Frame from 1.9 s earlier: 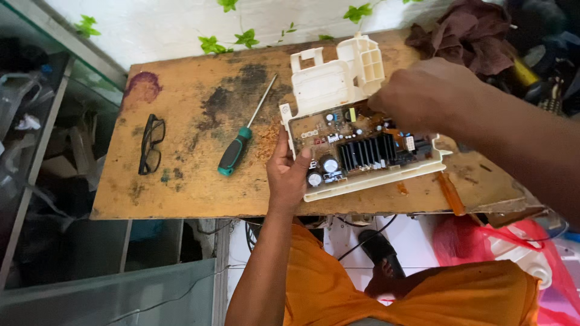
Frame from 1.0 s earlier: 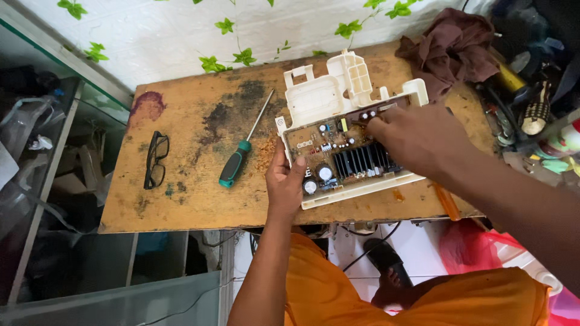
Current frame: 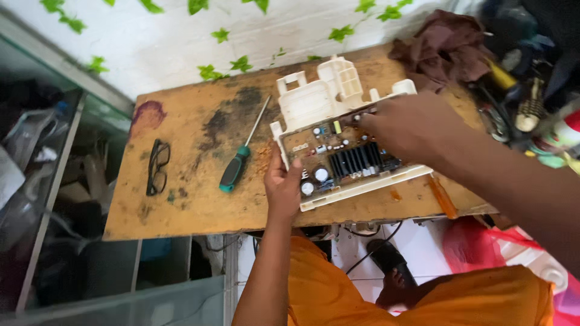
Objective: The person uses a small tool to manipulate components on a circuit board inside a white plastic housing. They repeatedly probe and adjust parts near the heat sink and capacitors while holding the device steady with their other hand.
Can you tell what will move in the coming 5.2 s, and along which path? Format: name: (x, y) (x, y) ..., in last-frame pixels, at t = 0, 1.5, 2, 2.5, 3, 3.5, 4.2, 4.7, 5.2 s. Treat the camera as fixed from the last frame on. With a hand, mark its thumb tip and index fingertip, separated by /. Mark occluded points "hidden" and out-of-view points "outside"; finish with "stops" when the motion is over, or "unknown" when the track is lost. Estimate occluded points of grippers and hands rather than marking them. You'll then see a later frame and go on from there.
right hand: (380, 128)/(379, 128) (379, 126)/(367, 131) (377, 133)/(373, 131) (378, 126)/(372, 126) (383, 135)/(380, 133) (383, 123)/(377, 129) (375, 128)/(375, 129) (346, 115)/(361, 126) (380, 125)/(378, 126)

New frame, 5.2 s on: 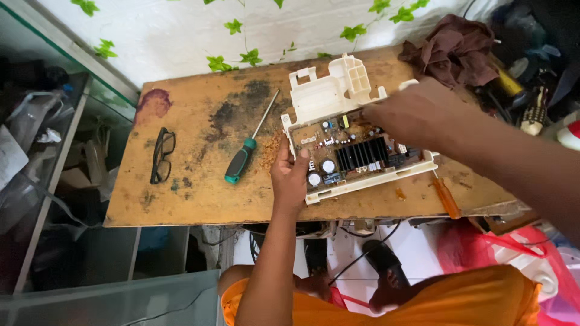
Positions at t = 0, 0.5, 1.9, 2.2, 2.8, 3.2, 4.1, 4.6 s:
white plastic housing with circuit board: (355, 143) (354, 143) (350, 140) (352, 139) (333, 135) (344, 140) (352, 142) (349, 143)
small thin metal tool: hidden (370, 117) (352, 117) (351, 118) (381, 123) hidden hidden hidden
left hand: (304, 151)/(284, 133) (304, 150)/(283, 132) (301, 150)/(280, 136) (302, 151)/(280, 136) (287, 155)/(271, 139) (298, 150)/(282, 132) (299, 152)/(278, 134) (295, 154)/(276, 135)
right hand: (391, 123)/(388, 124) (383, 119)/(382, 121) (357, 119)/(369, 118) (359, 125)/(364, 121) (392, 150)/(389, 148) (381, 120)/(380, 128) (365, 117)/(371, 120) (365, 112)/(369, 112)

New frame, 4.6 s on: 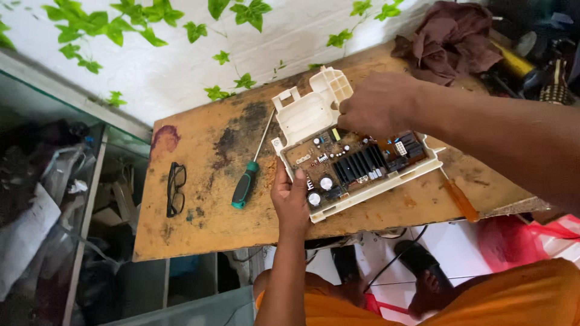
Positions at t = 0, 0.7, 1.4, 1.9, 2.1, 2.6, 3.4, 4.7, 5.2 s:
small thin metal tool: hidden hidden (377, 143) (405, 186) (405, 189) (395, 146) (355, 119) (349, 129) (356, 129)
left hand: (296, 172)/(276, 156) (299, 172)/(280, 157) (298, 168)/(284, 149) (297, 158)/(286, 141) (297, 160)/(284, 142) (295, 159)/(285, 140) (299, 160)/(283, 141) stops
right hand: (357, 123)/(362, 122) (346, 139)/(356, 127) (379, 161)/(411, 155) (411, 192)/(426, 190) (416, 197)/(426, 190) (431, 166)/(420, 161) (372, 131)/(369, 134) (386, 139)/(364, 140) (404, 130)/(394, 129)

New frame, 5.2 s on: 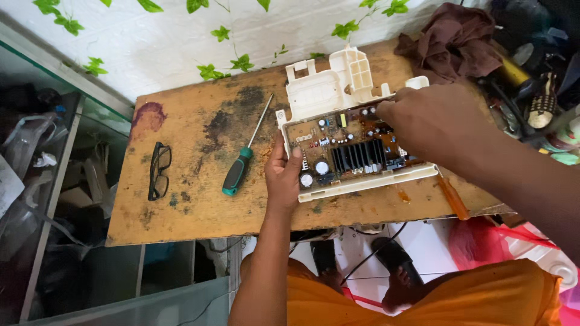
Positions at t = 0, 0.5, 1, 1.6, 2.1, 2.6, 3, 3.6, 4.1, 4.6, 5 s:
small thin metal tool: (362, 119) (370, 118) (379, 118) hidden hidden (357, 128) (358, 123) (363, 120) (363, 122) (366, 123) (368, 124)
left hand: (297, 150)/(279, 131) (300, 148)/(279, 128) (298, 147)/(289, 126) (296, 149)/(279, 129) (298, 147)/(281, 128) (300, 149)/(283, 128) (300, 148)/(290, 126) (298, 151)/(277, 134) (308, 153)/(297, 134) (302, 151)/(293, 128) (303, 151)/(296, 133)
right hand: (411, 123)/(400, 121) (403, 124)/(389, 124) (416, 132)/(399, 128) (379, 118)/(388, 129) (396, 126)/(383, 127) (397, 136)/(360, 122) (390, 134)/(377, 129) (389, 126)/(370, 122) (404, 130)/(364, 114) (394, 141)/(389, 139) (400, 138)/(395, 134)

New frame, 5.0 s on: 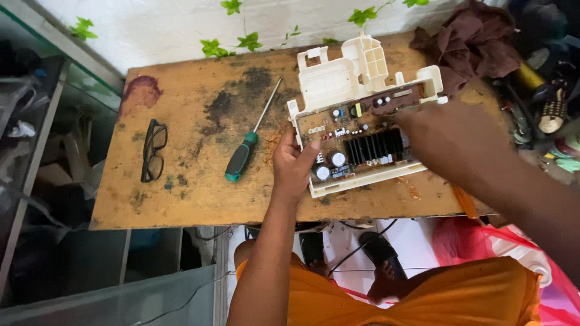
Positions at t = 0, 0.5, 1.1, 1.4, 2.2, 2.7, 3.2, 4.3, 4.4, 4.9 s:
small thin metal tool: (390, 117) (382, 108) hidden hidden (383, 106) hidden hidden hidden hidden hidden
left hand: (317, 141)/(309, 122) (316, 140)/(302, 114) (315, 140)/(298, 118) (317, 139)/(308, 115) (316, 140)/(299, 115) (315, 140)/(296, 115) (316, 141)/(305, 116) (314, 141)/(294, 113) stops
right hand: (424, 134)/(417, 129) (421, 119)/(402, 118) (410, 100)/(408, 110) (387, 94)/(399, 98) (411, 124)/(402, 106) (414, 114)/(406, 109) (385, 103)/(393, 112) (392, 100)/(396, 103) (397, 106)/(394, 101) (381, 94)/(392, 101)

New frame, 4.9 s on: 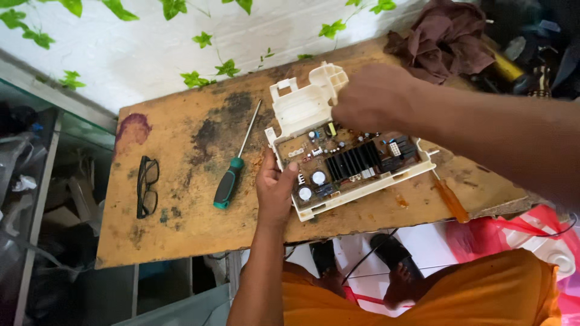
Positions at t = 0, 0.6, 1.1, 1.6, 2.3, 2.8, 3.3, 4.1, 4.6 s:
small thin metal tool: hidden (348, 111) (344, 111) (340, 111) (361, 122) (381, 130) (371, 136) (364, 132) (365, 129)
left hand: (294, 161)/(275, 136) (293, 162)/(270, 140) (292, 161)/(278, 137) (293, 159)/(277, 136) (292, 159)/(279, 134) (290, 159)/(273, 134) (289, 160)/(268, 136) (289, 164)/(264, 139) (290, 164)/(265, 141)
right hand: (350, 107)/(362, 112) (369, 84)/(372, 97) (355, 118)/(363, 117) (342, 98)/(358, 97) (395, 121)/(386, 115) (410, 145)/(389, 131) (430, 142)/(399, 146) (410, 140)/(378, 133) (407, 138)/(368, 132)

